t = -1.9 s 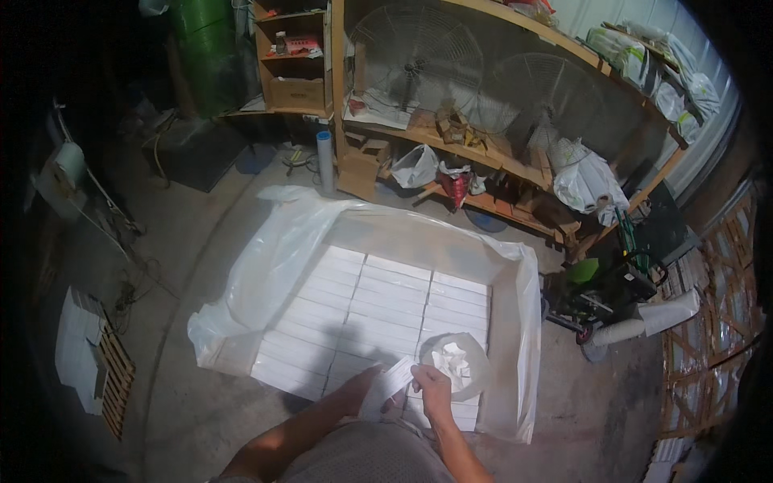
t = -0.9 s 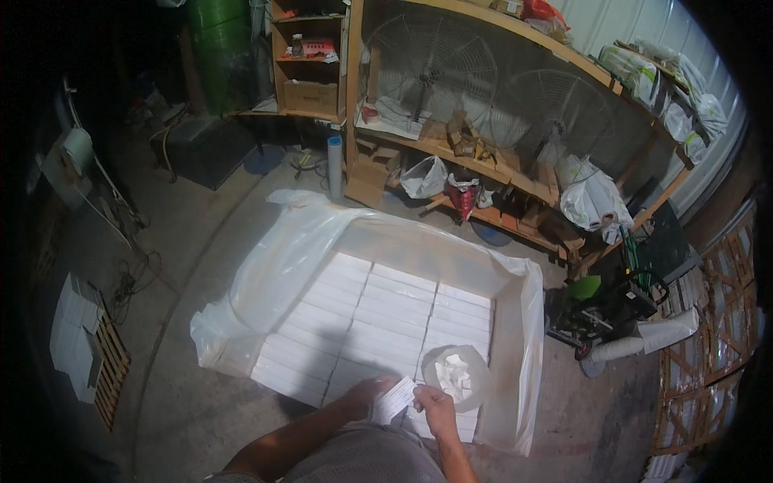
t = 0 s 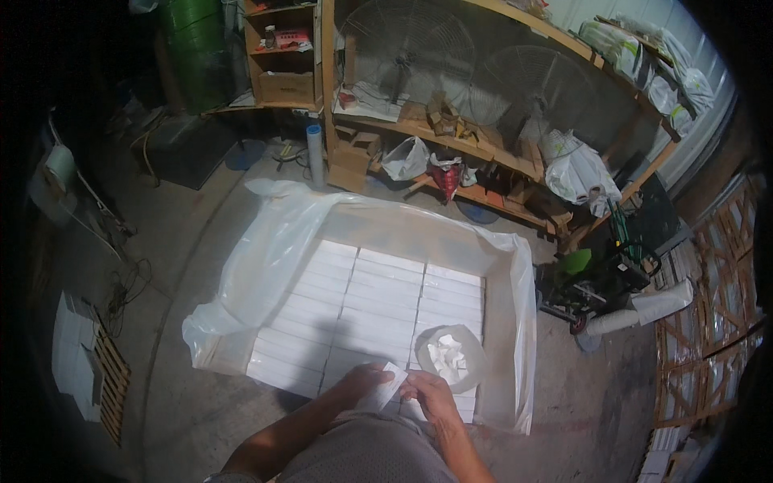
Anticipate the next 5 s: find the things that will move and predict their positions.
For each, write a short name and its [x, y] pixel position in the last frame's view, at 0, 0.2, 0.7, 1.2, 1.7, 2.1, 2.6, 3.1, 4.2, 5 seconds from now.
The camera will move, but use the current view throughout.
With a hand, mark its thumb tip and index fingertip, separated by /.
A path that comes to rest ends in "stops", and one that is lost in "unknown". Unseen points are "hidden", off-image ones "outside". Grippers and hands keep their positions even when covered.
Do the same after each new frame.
strip of white labels: [384, 386] [383, 388] [380, 387] [382, 389] [386, 383] [389, 383] [399, 381] [400, 388] hidden hidden
white printed label: hidden hidden hidden hidden hidden hidden hidden hidden [455, 385] [447, 340]
left hand: [392, 375]/[396, 376] [392, 377]/[396, 377] [386, 377]/[389, 379] [391, 382]/[388, 379] [388, 373]/[389, 374] [391, 378]/[390, 375] [390, 379]/[392, 381] [403, 382]/[403, 382] [442, 366]/[436, 367] [438, 327]/[435, 333]
right hand: [413, 377]/[403, 378] [410, 377]/[402, 379] [403, 380]/[399, 382] [397, 387]/[399, 385] [410, 378]/[408, 376] [405, 379]/[405, 377] [413, 375]/[411, 377] [412, 381]/[408, 383] [476, 380]/[474, 382] [466, 331]/[467, 335]

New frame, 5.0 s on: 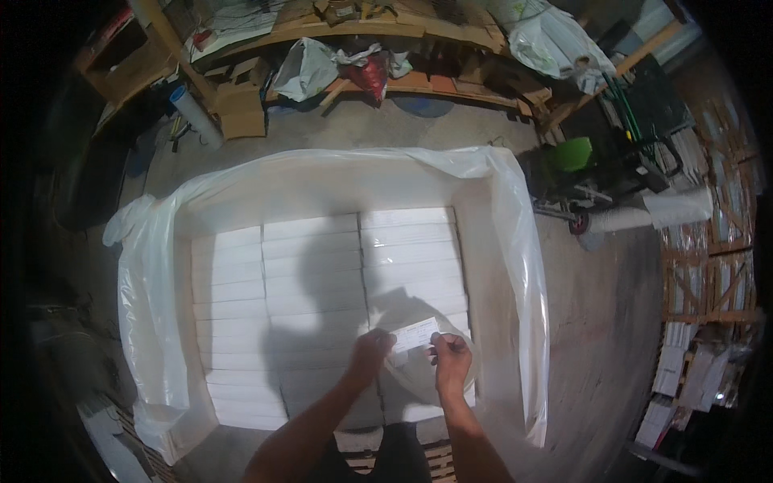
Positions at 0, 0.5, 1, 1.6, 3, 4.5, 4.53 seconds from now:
translucent plastic tub of paper scraps: [423, 360] [423, 360] [423, 360] [423, 360] [450, 374] [453, 395] [453, 395]
white printed label: [414, 334] [387, 250] [388, 236] stops
left hand: [392, 338]/[391, 342] [373, 250]/[370, 252] [373, 234]/[368, 237] [371, 236]/[365, 235] [337, 424]/[344, 414] outside outside
right hand: [436, 336]/[439, 340] [406, 251]/[409, 254] [403, 239]/[406, 245] [402, 240]/[409, 243] [484, 384]/[486, 381] outside outside

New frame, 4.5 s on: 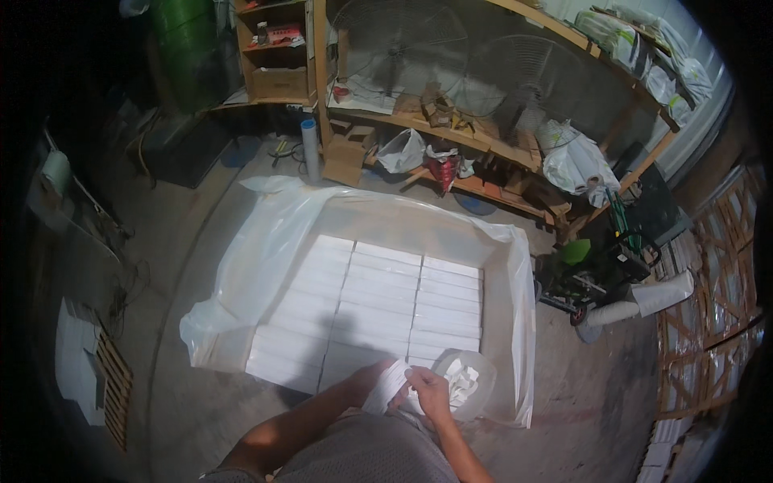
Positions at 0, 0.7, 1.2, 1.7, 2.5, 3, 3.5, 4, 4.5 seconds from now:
strip of white labels: [386, 386] [388, 379] [386, 381] [389, 386] [392, 383] [403, 384] [429, 379] hidden hidden
white printed label: hidden hidden hidden hidden hidden hidden [462, 393] [497, 407] [474, 364]
left hand: [403, 377]/[406, 382] [395, 369]/[399, 371] [396, 372]/[398, 374] [395, 380]/[390, 377] [397, 380]/[395, 372] [395, 392]/[408, 375] [428, 396]/[429, 390] [446, 384]/[441, 383] [443, 381]/[434, 384]
right hand: [411, 372]/[405, 374] [416, 372]/[408, 372] [410, 374]/[405, 374] [405, 380]/[402, 379] [408, 377]/[411, 376] [425, 377]/[423, 380] [451, 399]/[446, 398] [487, 426]/[486, 427] [470, 385]/[471, 387]

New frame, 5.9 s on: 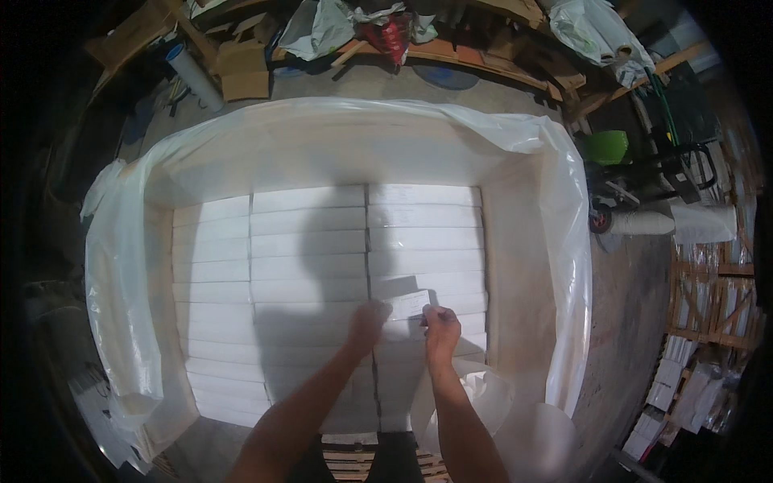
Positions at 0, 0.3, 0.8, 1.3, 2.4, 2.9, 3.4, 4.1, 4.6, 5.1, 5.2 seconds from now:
strip of white labels: hidden hidden hidden hidden [350, 415] outside outside outside outside stops
white printed label: [408, 304] [404, 259] [403, 240] [404, 240] [394, 235] stops
left hand: [389, 311]/[384, 311] [389, 258]/[384, 259] [385, 239]/[380, 241] [386, 240]/[378, 240] [345, 404]/[352, 392] [309, 472]/outside outside outside outside stops
right hand: [429, 307]/[430, 310] [425, 263]/[428, 267] [423, 242]/[422, 248] [421, 245]/[424, 247] [343, 406]/[347, 393] outside/[329, 482] outside outside outside outside outside

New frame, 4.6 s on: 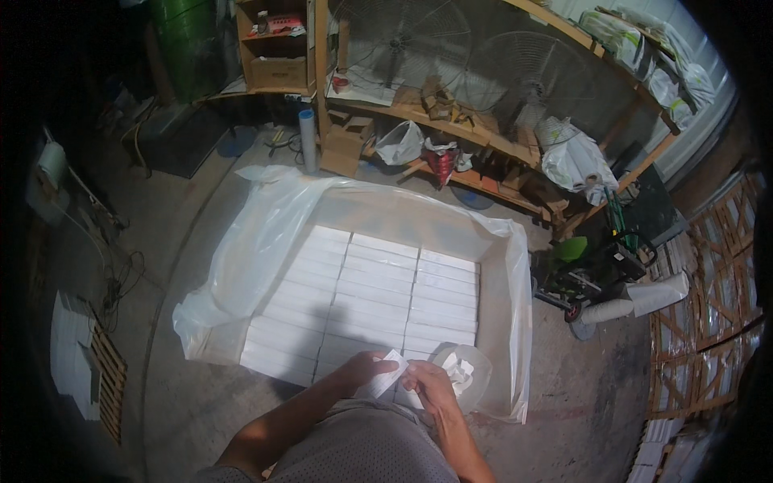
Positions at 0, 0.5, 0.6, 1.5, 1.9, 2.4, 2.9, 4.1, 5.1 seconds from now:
strip of white labels: [386, 376] [385, 376] [385, 376] [390, 377] [398, 379] [417, 383] hidden hidden hidden
white printed label: hidden hidden hidden hidden hidden hidden [472, 400] [442, 357] [434, 292]
left hand: [396, 365]/[399, 369] [395, 367]/[396, 372] [395, 368]/[395, 372] [396, 368]/[394, 373] [400, 375]/[401, 373] [415, 391]/[422, 383] [432, 385]/[428, 382] [426, 362]/[423, 369] [424, 291]/[419, 292]
right hand: [413, 368]/[404, 369] [406, 370]/[403, 370] [406, 371]/[403, 371] [411, 373]/[413, 370] [417, 372]/[416, 372] [432, 379]/[428, 380] [480, 411]/[478, 413] [457, 362]/[455, 364] [446, 297]/[445, 301]

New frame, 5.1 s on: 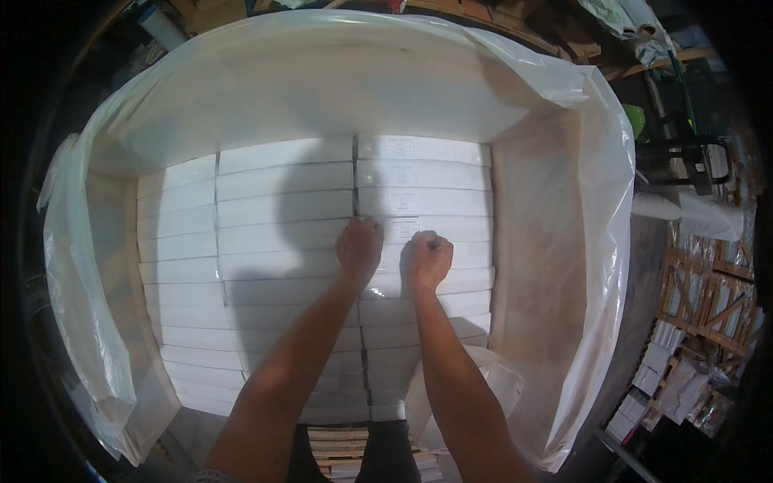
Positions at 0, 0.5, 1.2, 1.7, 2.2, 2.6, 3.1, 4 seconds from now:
strip of white labels: hidden hidden hidden hidden [315, 475] outside outside outside
left hand: [379, 228]/[371, 228] [380, 228]/[371, 227] [350, 234]/[346, 234] [326, 355]/[333, 356] [309, 432]/[334, 441] outside outside outside
right hand: [427, 234]/[425, 238] [418, 236]/[424, 239] [379, 253]/[380, 228] [346, 330]/[351, 321] [323, 470]/[323, 458] outside outside outside

